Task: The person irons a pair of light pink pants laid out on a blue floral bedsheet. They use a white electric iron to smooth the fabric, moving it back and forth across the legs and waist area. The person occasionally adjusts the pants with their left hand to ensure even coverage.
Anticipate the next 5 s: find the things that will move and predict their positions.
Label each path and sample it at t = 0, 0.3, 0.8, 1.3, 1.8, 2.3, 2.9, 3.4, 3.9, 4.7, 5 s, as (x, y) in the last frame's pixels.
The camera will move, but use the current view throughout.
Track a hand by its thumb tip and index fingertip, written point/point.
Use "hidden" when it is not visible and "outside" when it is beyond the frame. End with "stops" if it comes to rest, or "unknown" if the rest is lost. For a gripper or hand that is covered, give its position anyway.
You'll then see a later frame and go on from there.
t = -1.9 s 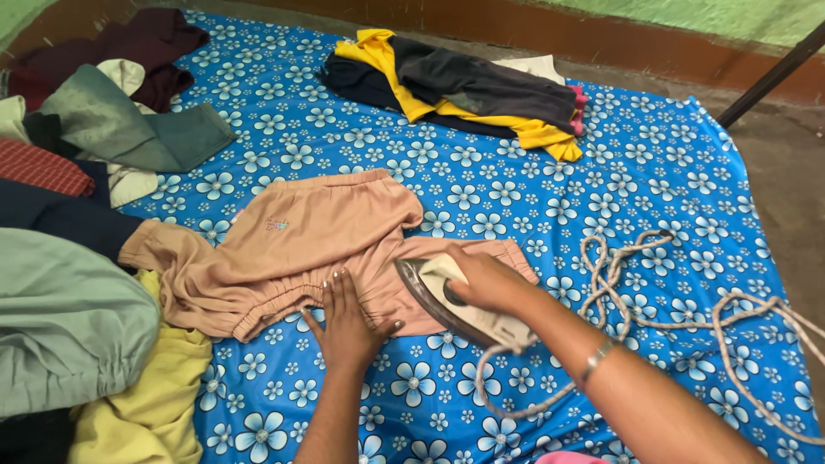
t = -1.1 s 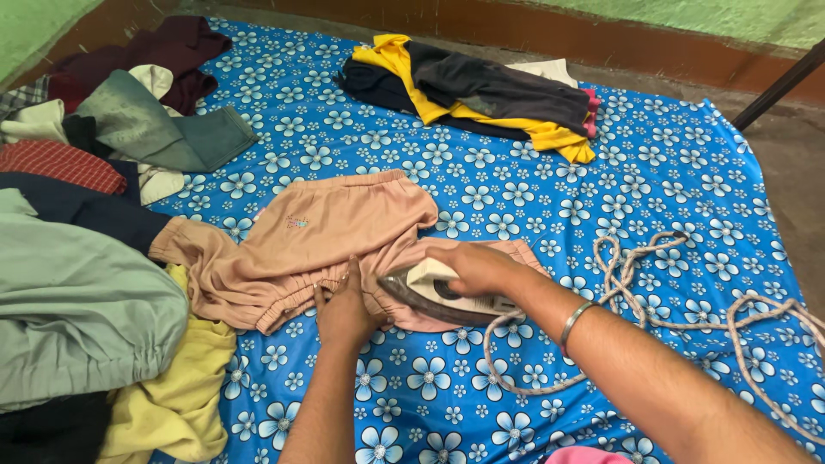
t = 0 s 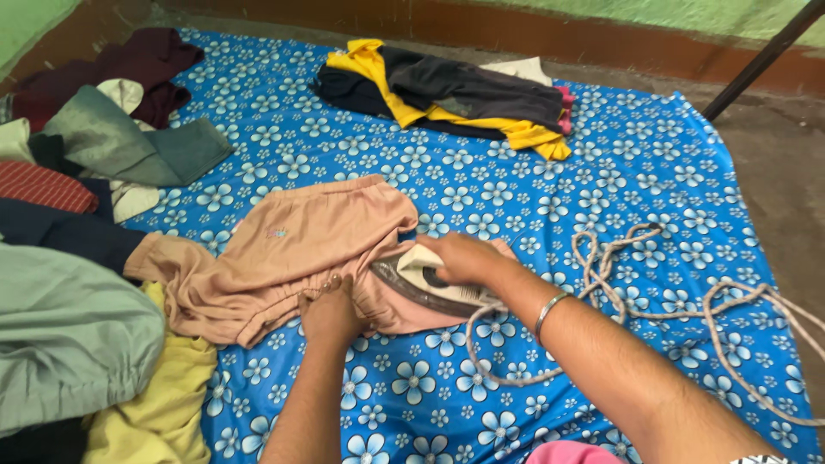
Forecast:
white electric iron: (432, 284) (447, 293) (457, 286) (471, 289) (478, 276) (437, 264) (422, 278) (416, 265) (420, 272) (385, 296) (399, 309)
light pink pants: (322, 258) (323, 257) (322, 258) (322, 256) (327, 253) (343, 256) (352, 274) (334, 237) (356, 234) (336, 246) (336, 246)
left hand: (369, 330)/(345, 274) (368, 331)/(347, 276) (368, 330)/(346, 275) (370, 328)/(345, 275) (374, 329)/(362, 285) (414, 337)/(415, 331) (351, 233)/(353, 219) (404, 193)/(402, 172) (392, 284)/(387, 265) (337, 298)/(304, 276) (321, 301)/(285, 279)
right hand: (440, 276)/(416, 240) (451, 288)/(429, 252) (465, 275)/(448, 243) (471, 274)/(468, 240) (473, 253)/(487, 227) (433, 258)/(427, 218) (422, 276)/(414, 238) (414, 266)/(407, 219) (416, 262)/(409, 214) (383, 284)/(367, 246) (393, 309)/(367, 271)

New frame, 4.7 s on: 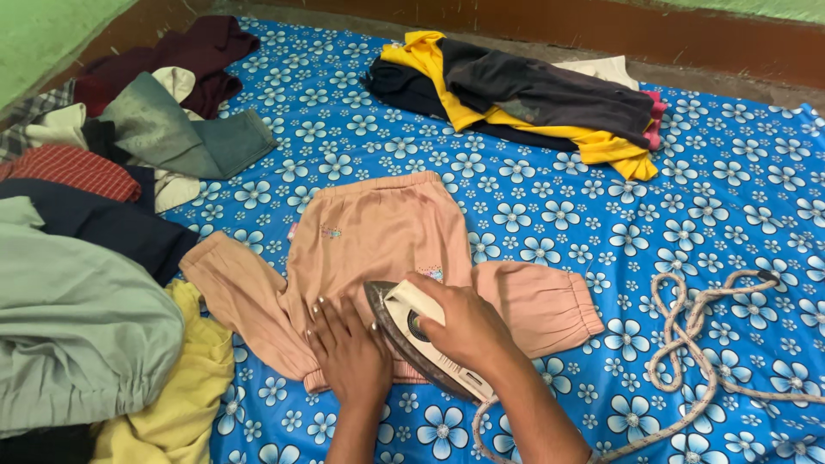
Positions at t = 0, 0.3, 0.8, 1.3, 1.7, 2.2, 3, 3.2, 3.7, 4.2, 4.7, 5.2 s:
white electric iron: (427, 336) (441, 355) (424, 360) (428, 349) (436, 325) (434, 313) (431, 314) (433, 303) (453, 326) (440, 315) (436, 303) (431, 300)
left hand: (374, 323)/(341, 296) (356, 327)/(320, 299) (332, 352)/(304, 318) (336, 355)/(319, 322) (331, 351)/(315, 321) (392, 321)/(364, 284) (399, 320)/(371, 290) (400, 322)/(371, 291) (404, 323)/(376, 293) (406, 325)/(376, 295) (411, 344)/(376, 308) (426, 370)/(383, 314)
right hand: (425, 322)/(411, 275) (434, 356)/(408, 305) (426, 359)/(395, 308) (429, 342)/(401, 286) (444, 314)/(427, 263) (436, 304)/(428, 250) (440, 301)/(429, 248) (438, 286)/(438, 234) (460, 306)/(468, 253) (442, 296)/(442, 242) (436, 283)/(445, 243) (431, 280)/(443, 251)

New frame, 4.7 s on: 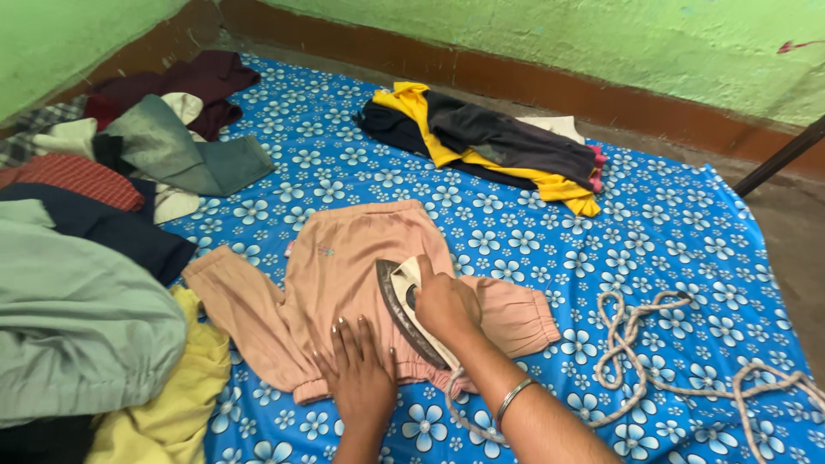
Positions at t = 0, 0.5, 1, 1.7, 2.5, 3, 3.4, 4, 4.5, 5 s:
white electric iron: (415, 309) (411, 306) (404, 303) (388, 291) (371, 301) (361, 286) (355, 280) (354, 275) (398, 301) (408, 271)
left hand: (390, 349)/(359, 316) (402, 373)/(364, 322) (400, 377)/(315, 332) (394, 378)/(322, 327) (384, 365)/(307, 311) stops
right hand: (416, 291)/(425, 257) (412, 289)/(423, 264) (404, 286)/(419, 263) (380, 269)/(389, 245) (363, 292)/(359, 262) (352, 270)/(361, 243) (352, 267)/(356, 238) (352, 262)/(348, 223) (391, 286)/(405, 259) (403, 247)/(419, 212)

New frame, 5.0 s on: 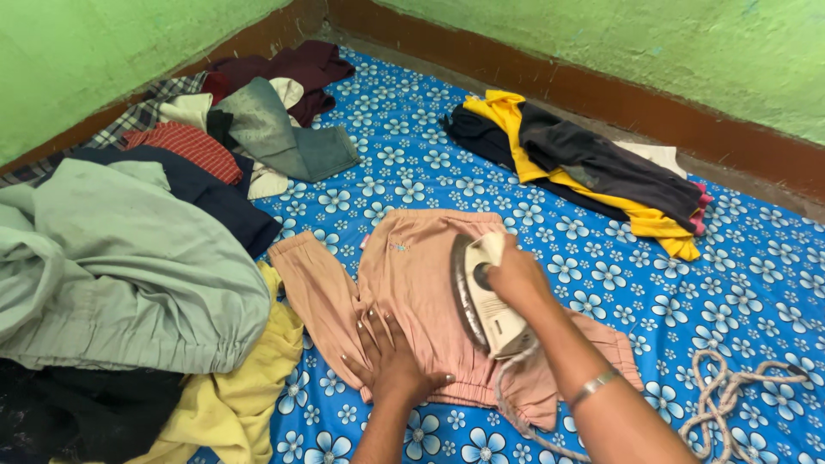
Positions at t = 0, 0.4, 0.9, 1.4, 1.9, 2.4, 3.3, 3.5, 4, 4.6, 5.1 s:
white electric iron: (490, 294) (506, 267) (494, 261) (479, 258) (479, 250) (476, 243) (440, 248) (438, 238) (430, 245) (426, 246) (421, 246)
right hand: (490, 269)/(510, 236) (509, 244)/(534, 221) (498, 239)/(516, 216) (481, 237)/(503, 210) (480, 230)/(498, 205) (479, 222)/(496, 200) (438, 226)/(455, 203) (434, 219)/(453, 189) (427, 227)/(441, 200) (431, 230)/(434, 197) (428, 230)/(428, 197)

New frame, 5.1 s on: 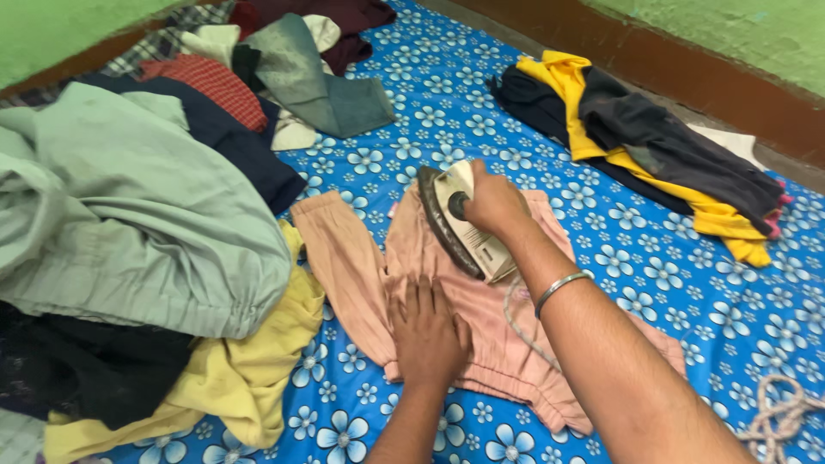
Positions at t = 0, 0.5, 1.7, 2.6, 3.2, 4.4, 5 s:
white electric iron: (463, 222) (462, 214) (438, 225) (450, 268) (467, 276) (500, 273) (477, 270)
left hand: (459, 317)/(432, 278) (455, 318)/(429, 279) (456, 315)/(431, 280) (451, 312)/(417, 266) (451, 315)/(412, 269) (444, 316)/(426, 281) (440, 313)/(420, 278)
right hand: (473, 205)/(477, 168) (468, 199)/(473, 162) (453, 211)/(438, 172) (465, 258)/(449, 228) (482, 268)/(467, 234) (513, 260)/(504, 219) (491, 259)/(475, 221)

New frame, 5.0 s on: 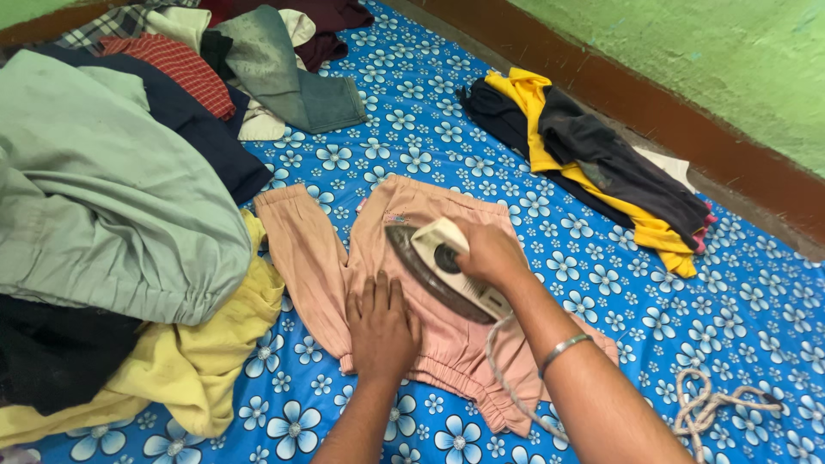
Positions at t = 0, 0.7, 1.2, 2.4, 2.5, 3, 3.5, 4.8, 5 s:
white electric iron: (447, 269) (450, 275) (468, 251) (417, 250) (416, 250) (422, 251) (476, 336) (516, 337) (532, 360)
left hand: (410, 309)/(391, 275) (408, 310)/(390, 276) (408, 307)/(391, 283) (404, 308)/(384, 279) (401, 306)/(384, 280) (400, 307)/(383, 278) (388, 298)/(375, 274) (412, 301)/(393, 264) (411, 300)/(393, 263)
right hand: (461, 259)/(448, 223) (462, 267)/(446, 223) (488, 237)/(485, 212) (436, 237)/(426, 211) (435, 236)/(423, 216) (440, 236)/(436, 214) (497, 324)/(479, 288) (523, 320)/(543, 301) (536, 343)/(548, 318)

